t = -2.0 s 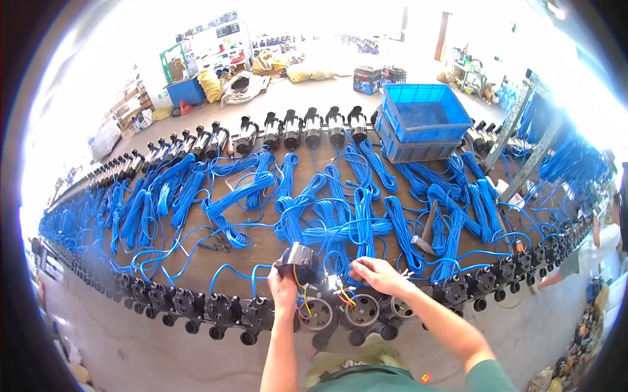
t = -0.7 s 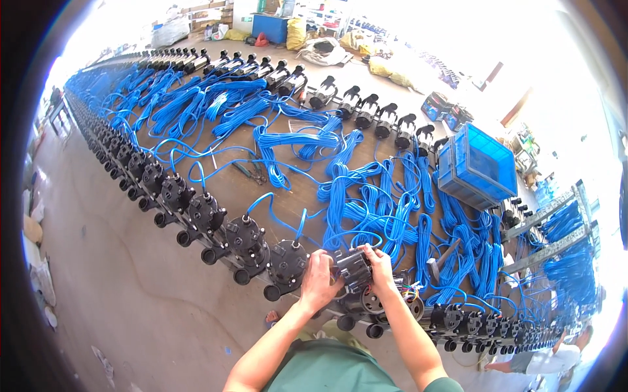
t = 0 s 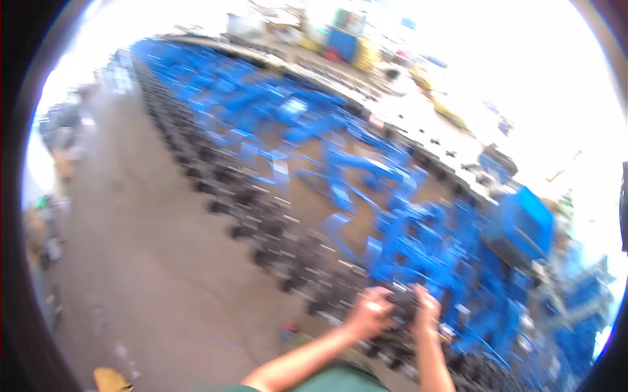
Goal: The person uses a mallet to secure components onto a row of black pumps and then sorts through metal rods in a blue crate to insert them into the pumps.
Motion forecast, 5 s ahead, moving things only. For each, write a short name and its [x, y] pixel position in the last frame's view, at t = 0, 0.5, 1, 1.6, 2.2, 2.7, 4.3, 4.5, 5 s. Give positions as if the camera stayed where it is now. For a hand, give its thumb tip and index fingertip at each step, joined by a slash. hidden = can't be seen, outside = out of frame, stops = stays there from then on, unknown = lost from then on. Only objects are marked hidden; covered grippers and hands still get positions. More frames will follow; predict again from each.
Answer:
black pump cap with blue cable: [400, 306] [404, 305] [399, 309] [395, 314] [391, 314] [382, 313] stops
steel-headed mallet: [471, 315] [471, 315] [471, 315] [471, 315] [471, 315] [471, 315] [467, 319] [469, 320] [496, 327]
left hand: [390, 321]/[389, 310] [398, 312]/[395, 300] [379, 311]/[383, 292] [379, 334]/[378, 292] [375, 330]/[379, 312] [369, 335]/[367, 301] [387, 312]/[387, 294] [383, 317]/[385, 298] [383, 316]/[386, 297]
right hand: [420, 288]/[412, 289] [424, 287]/[415, 292] [420, 291]/[410, 295] [419, 295]/[411, 295] [417, 302]/[412, 300] [404, 298]/[405, 297] [470, 322]/[469, 315] [473, 323]/[473, 317] [482, 333]/[480, 340]

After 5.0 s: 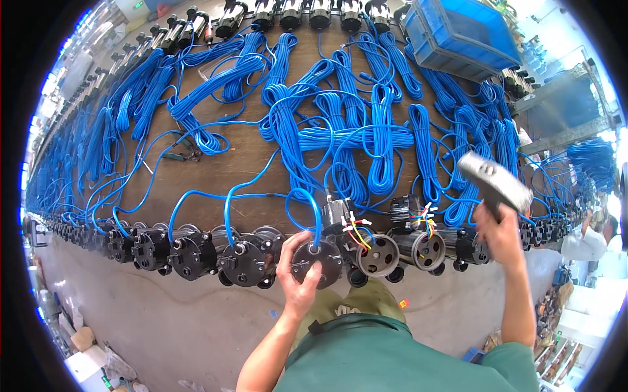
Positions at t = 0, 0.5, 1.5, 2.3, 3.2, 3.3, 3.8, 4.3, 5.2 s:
steel-headed mallet: [494, 191] [400, 282] [413, 278] [389, 282] [388, 285] [385, 286] [388, 290] [391, 302] [392, 293]
left hand: [317, 266]/[307, 237] [320, 265]/[310, 236] [349, 274]/[313, 236] [343, 273]/[309, 237] [335, 281]/[326, 264] [333, 280]/[325, 265] [331, 289]/[327, 278] [330, 278]/[324, 272] [328, 289]/[324, 281]
right hand: [476, 208]/[478, 217] [382, 296]/[385, 278] [392, 288]/[405, 291] [373, 301]/[378, 286] [383, 298]/[382, 312] [380, 300]/[380, 314] [382, 305]/[384, 316] [386, 316]/[389, 313] [384, 310]/[391, 312]

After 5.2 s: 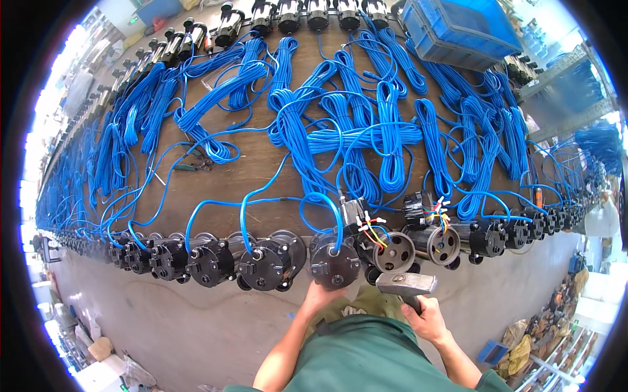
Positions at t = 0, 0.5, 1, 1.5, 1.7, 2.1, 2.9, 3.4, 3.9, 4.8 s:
black pump cap with blue cable: [354, 215] [354, 215] [354, 215] [354, 215] [354, 215] [338, 210] [417, 231] [428, 220] [432, 227] [412, 231]
steel-headed mallet: [407, 290] [402, 288] [378, 277] [399, 262] [473, 182] [468, 162] stops
left hand: [344, 289]/[340, 281] [348, 295]/[307, 263] [357, 272]/[314, 242] [354, 273]/[308, 246] [380, 263]/[363, 252] [349, 211]/[337, 191] [390, 239]/[378, 204] [385, 227]/[391, 217] [413, 246]/[402, 239] [397, 240]/[381, 225]
right hand: [400, 307]/[407, 309] [395, 309]/[401, 310] [377, 312]/[389, 300] [407, 287]/[414, 278] [482, 204]/[492, 200] [463, 158]/[465, 149] [424, 180]/[403, 190] [419, 179]/[411, 198] [420, 192]/[407, 204] [412, 196]/[405, 204]

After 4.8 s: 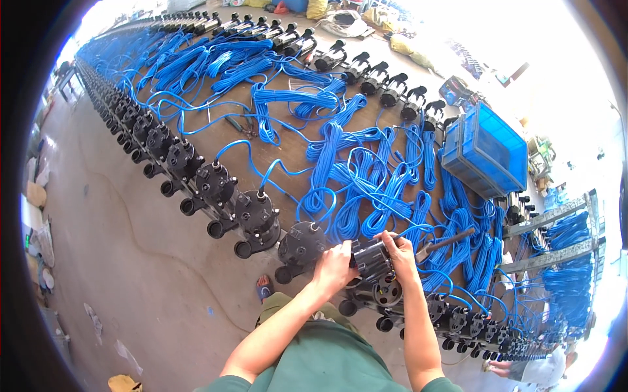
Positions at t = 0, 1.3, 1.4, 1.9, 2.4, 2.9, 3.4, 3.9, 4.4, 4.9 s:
black pump cap with blue cable: [371, 261] [346, 266] [345, 264] [348, 269] [346, 271] [345, 271] [347, 272] [353, 270] stops
steel-headed mallet: [439, 245] [439, 245] [439, 245] [436, 248] [461, 235] [385, 316] [378, 300] [391, 288] [367, 269] [393, 284]
left hand: [354, 268]/[349, 249] [338, 279]/[335, 248] [347, 276]/[340, 244] [352, 272]/[355, 251] [349, 274]/[356, 252] [348, 274]/[355, 253] [348, 275]/[355, 253] [356, 275]/[358, 250] [359, 293]/[358, 252] [358, 292]/[357, 251]
right hand: [384, 234]/[375, 240] [355, 251]/[359, 250] [354, 254]/[357, 249] [449, 236]/[451, 234] [468, 256]/[473, 257] [382, 329]/[388, 326] [377, 313]/[385, 316] [383, 312]/[389, 315] [364, 296]/[372, 302] [383, 306]/[388, 310]

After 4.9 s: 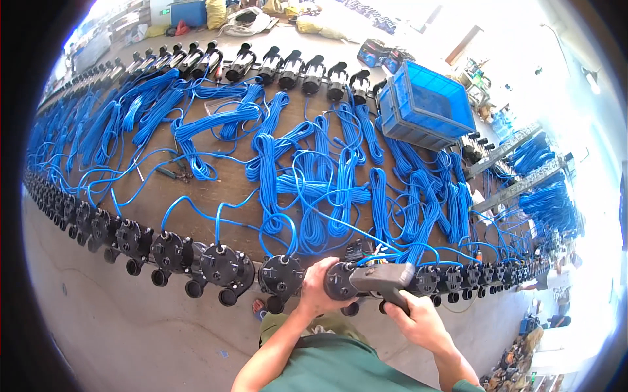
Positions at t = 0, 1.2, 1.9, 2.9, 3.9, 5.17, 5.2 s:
black pump cap with blue cable: [341, 280] [342, 278] [323, 295] [319, 298] [307, 288] [372, 285] [372, 285]
black pump cap with blue cable: [359, 251] [359, 251] [359, 251] [359, 251] [359, 251] [380, 250] [382, 252]
steel-headed mallet: [386, 282] [369, 303] [394, 297] [405, 306] [463, 277] [431, 233] [431, 233]
left hand: [354, 296]/[338, 260] [345, 293]/[331, 261] [327, 317]/[317, 304] [321, 314]/[317, 301] [315, 311]/[309, 310] [385, 262]/[389, 249] [387, 262]/[392, 248]
right hand: [384, 308]/[390, 307] [366, 315]/[374, 305] [382, 314]/[387, 320] [385, 320]/[386, 330] [457, 290]/[460, 294] [400, 217]/[386, 236] [401, 217]/[388, 235]

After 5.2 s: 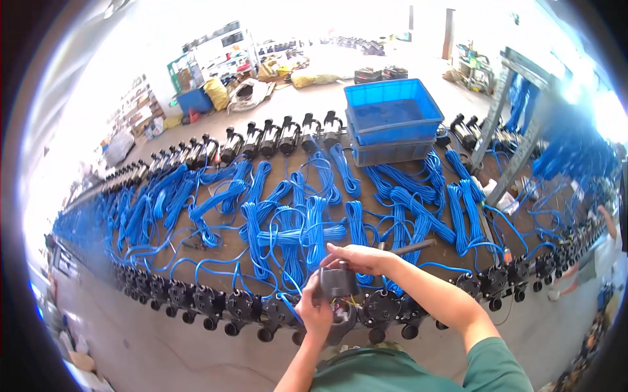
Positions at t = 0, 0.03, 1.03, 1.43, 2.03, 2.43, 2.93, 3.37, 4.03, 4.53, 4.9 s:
black pump cap with blue cable: [338, 281] [337, 283] [331, 278] [342, 278] [343, 289] [342, 299] [346, 283] [341, 286] [334, 273] [334, 273] [339, 277]
left hand: [321, 292]/[318, 279] [322, 292]/[319, 278] [321, 281]/[312, 263] [336, 290]/[327, 282] [346, 305]/[336, 294] [347, 323]/[329, 301] [340, 318]/[331, 316] [331, 318]/[326, 315] [333, 308]/[328, 307] [306, 286]/[301, 276] [306, 295]/[310, 292]
right hand: [329, 247]/[329, 268] [329, 247]/[328, 266] [354, 233]/[345, 245] [345, 258]/[340, 265] [341, 263]/[339, 271] [345, 266]/[344, 275] [351, 252]/[348, 262] [345, 253]/[339, 264] [346, 244]/[338, 253] [348, 246]/[340, 254] [349, 248]/[342, 257]

